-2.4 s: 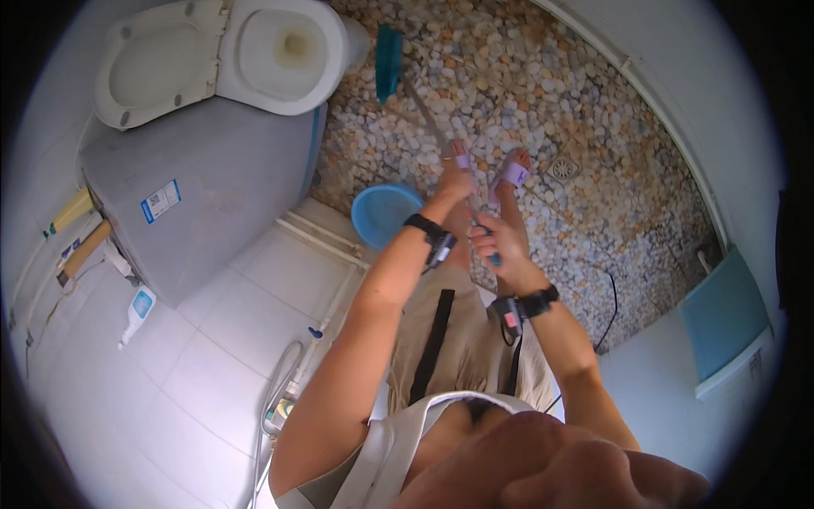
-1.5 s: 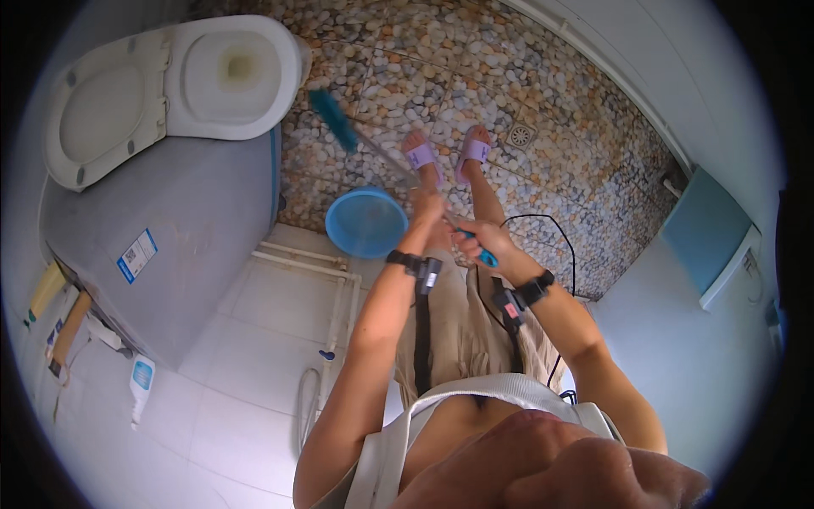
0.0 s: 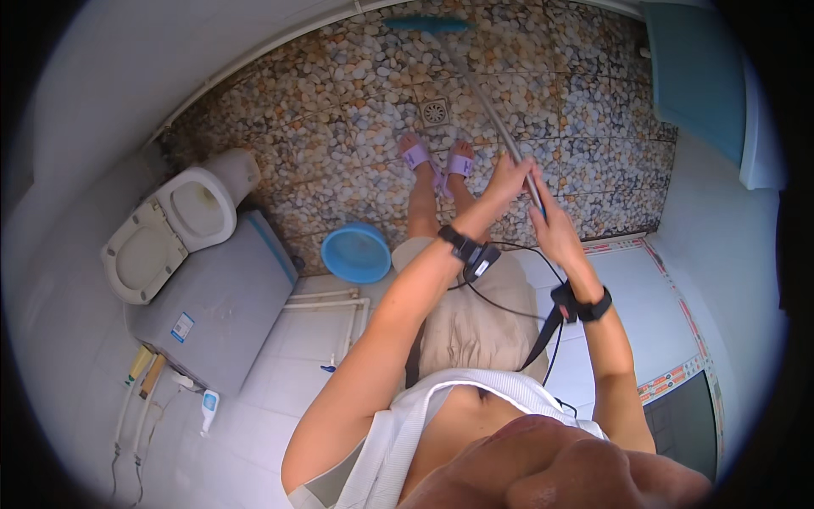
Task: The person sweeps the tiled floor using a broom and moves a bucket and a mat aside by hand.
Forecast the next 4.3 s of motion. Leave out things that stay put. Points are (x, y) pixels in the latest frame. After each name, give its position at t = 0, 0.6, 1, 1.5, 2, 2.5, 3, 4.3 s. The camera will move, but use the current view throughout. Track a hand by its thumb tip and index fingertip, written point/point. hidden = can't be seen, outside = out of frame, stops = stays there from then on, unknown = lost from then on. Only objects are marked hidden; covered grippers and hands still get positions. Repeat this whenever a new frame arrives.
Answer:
teal broom with metal handle: (488, 109) (504, 169) (589, 126) (562, 150) (563, 155) (523, 179) (522, 181) (545, 206)
left hand: (530, 162)/(528, 163) (539, 233)/(533, 221) (580, 194)/(588, 210) (565, 219)/(575, 221) (589, 238)/(598, 239) (555, 252)/(565, 254) (538, 250)/(547, 254) (356, 385)/(351, 385)
right hand: (534, 209)/(537, 180) (532, 269)/(537, 249) (583, 183)/(581, 183) (549, 178)/(562, 155) (570, 189)/(572, 156) (539, 200)/(537, 168) (525, 204)/(531, 173) (581, 198)/(578, 207)

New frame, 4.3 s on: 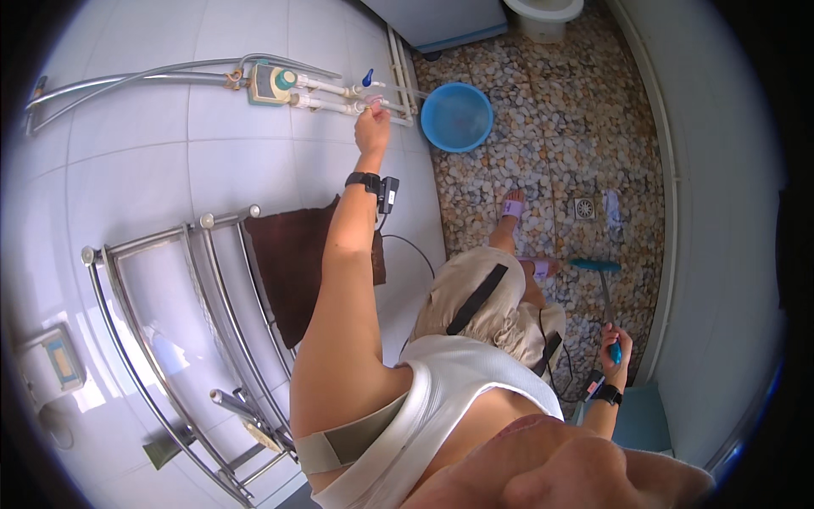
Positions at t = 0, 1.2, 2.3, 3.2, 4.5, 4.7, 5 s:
teal broom with metal handle: (607, 303) (609, 262) (601, 284) (600, 290) (602, 323) (592, 293) (609, 308)
left hand: (389, 112)/(381, 106) (386, 83)/(393, 73) (575, 315)/(575, 322) (576, 330)/(571, 340) (580, 330)/(577, 336) (560, 322)/(557, 330) (584, 341)/(581, 350)
right hand: (618, 328)/(611, 327) (605, 294)/(602, 293) (573, 301)/(576, 298) (572, 311)/(576, 305) (576, 321)/(576, 323) (558, 306)/(564, 303) (583, 323)/(588, 313)

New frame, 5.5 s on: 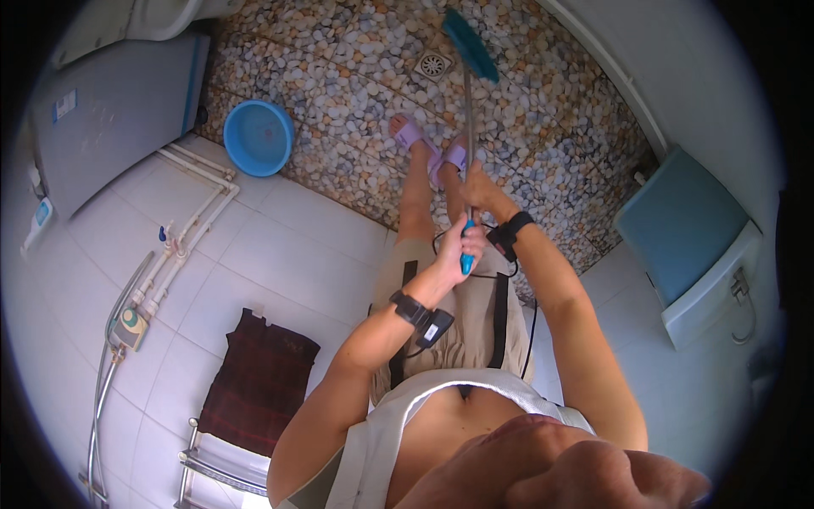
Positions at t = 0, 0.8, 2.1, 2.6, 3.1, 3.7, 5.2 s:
teal broom with metal handle: (469, 134) (416, 153) (444, 185) (537, 117) (500, 141) (515, 177) (506, 174)
left hand: (466, 213)/(476, 222) (417, 237)/(426, 249) (504, 238)/(506, 245) (571, 200)/(578, 213) (519, 223)/(531, 229) (514, 246)/(523, 251) (492, 243)/(499, 256)
right hand: (462, 184)/(477, 167) (418, 206)/(424, 186) (469, 218)/(460, 200) (546, 163)/(543, 138) (507, 186)/(515, 156) (510, 209)/(513, 198) (497, 212)/(504, 197)

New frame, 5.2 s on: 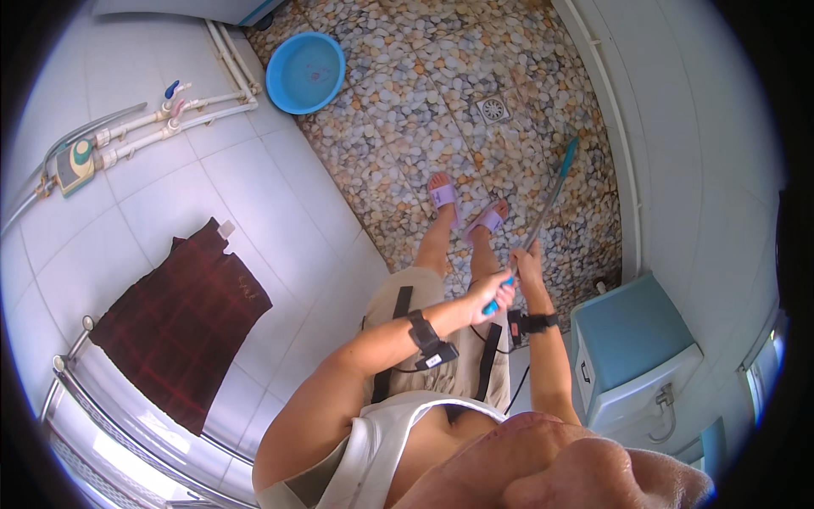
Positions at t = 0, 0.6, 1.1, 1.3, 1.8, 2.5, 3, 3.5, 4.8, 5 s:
teal broom with metal handle: (541, 220) (573, 217) (545, 217) (560, 228) (539, 204) (523, 216) (543, 225) (512, 177) (469, 124) (467, 123)
left hand: (508, 270)/(510, 284) (556, 282)/(556, 296) (522, 281)/(529, 291) (544, 287)/(549, 300) (514, 267)/(521, 276) (483, 260)/(493, 269) (503, 263)/(508, 273) (490, 256)/(492, 262) (495, 188)/(493, 193) (495, 187)/(493, 193)
right hand: (512, 249)/(520, 240) (550, 249)/(561, 227) (511, 250)/(531, 229) (534, 256)/(551, 231) (508, 237)/(530, 216) (479, 231)/(503, 223) (508, 238)/(522, 225) (487, 214)/(510, 193) (493, 122)/(492, 121) (489, 118)/(486, 119)

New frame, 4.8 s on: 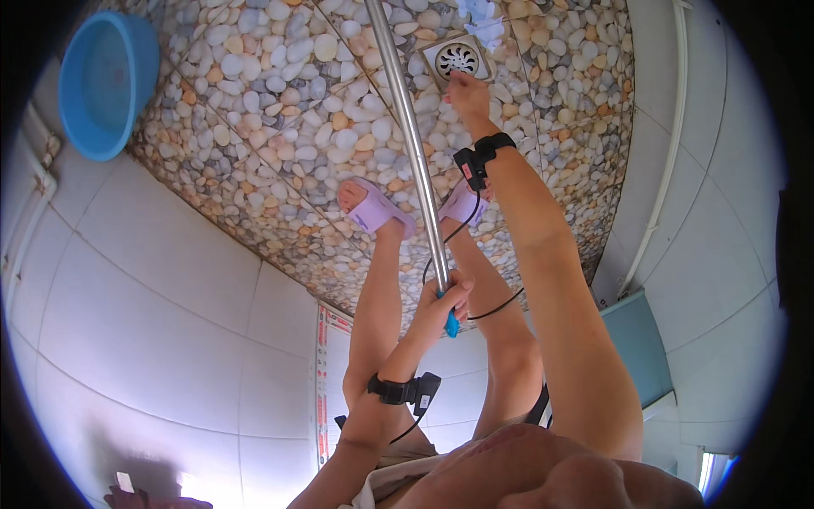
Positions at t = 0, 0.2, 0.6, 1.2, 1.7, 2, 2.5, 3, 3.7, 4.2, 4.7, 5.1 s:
teal broom with metal handle: (406, 115) (403, 113) (402, 114) (404, 112) (405, 114) (406, 115) (409, 136) (489, 305) (489, 347) (478, 362) (495, 369) (507, 362)
round metal drain cover: (457, 61) (454, 60) (444, 54) (442, 55) (442, 54) (456, 54) (409, 102) stops
left hand: (467, 284)/(463, 292) (467, 284)/(463, 292) (468, 279)/(462, 289) (473, 280)/(465, 289) (473, 281)/(464, 290) (472, 281)/(462, 292) (462, 277)/(455, 298) (454, 457)/(466, 463) (451, 497)/(461, 500) (474, 498)/(481, 505) (482, 506)/outside (477, 490)/(483, 504)
right hand: (451, 79)/(447, 74) (444, 74)/(437, 73) (447, 73)/(443, 76) (426, 87)/(431, 74) (453, 76)/(462, 73) (448, 67)/(450, 66) (435, 91)/(418, 95) (493, 222)/(478, 218) (477, 298)/(468, 293) (468, 299)/(459, 311) (488, 289)/(479, 286) (506, 268)/(505, 266)

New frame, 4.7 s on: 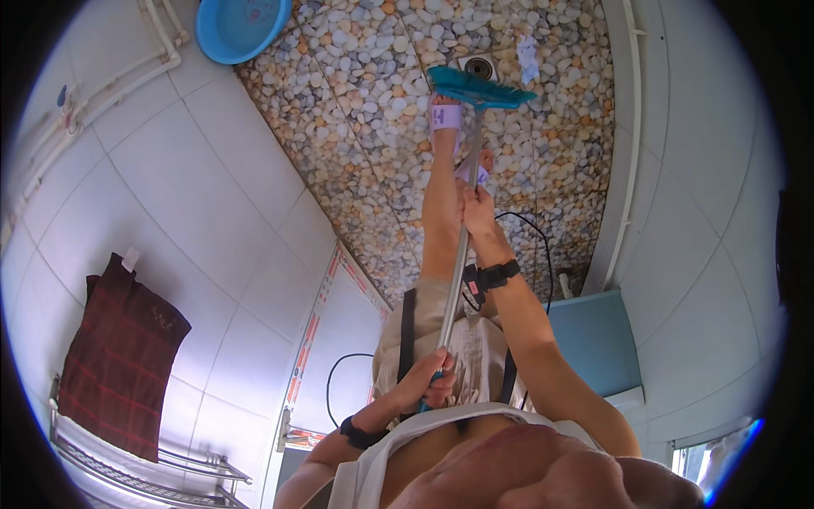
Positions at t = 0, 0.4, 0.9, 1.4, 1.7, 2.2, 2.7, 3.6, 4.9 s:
teal broom with metal handle: (466, 219) (476, 229) (479, 221) (457, 221) (426, 216) (486, 212) (460, 217) (475, 213) (468, 217)
left hand: (442, 350)/(446, 369) (440, 338)/(443, 357) (438, 329)/(440, 348) (413, 325)/(411, 347) (369, 308)/(368, 331) (438, 324)/(443, 341) (421, 333)/(427, 356) (426, 328)/(431, 353) (417, 339)/(423, 366)
right hand: (470, 187)/(465, 188) (485, 185)/(486, 189) (481, 179)/(483, 176) (469, 167)/(468, 170) (448, 155)/(450, 155) (491, 166)/(502, 149) (461, 171)/(470, 152) (479, 174)/(494, 151) (465, 182)/(481, 158)

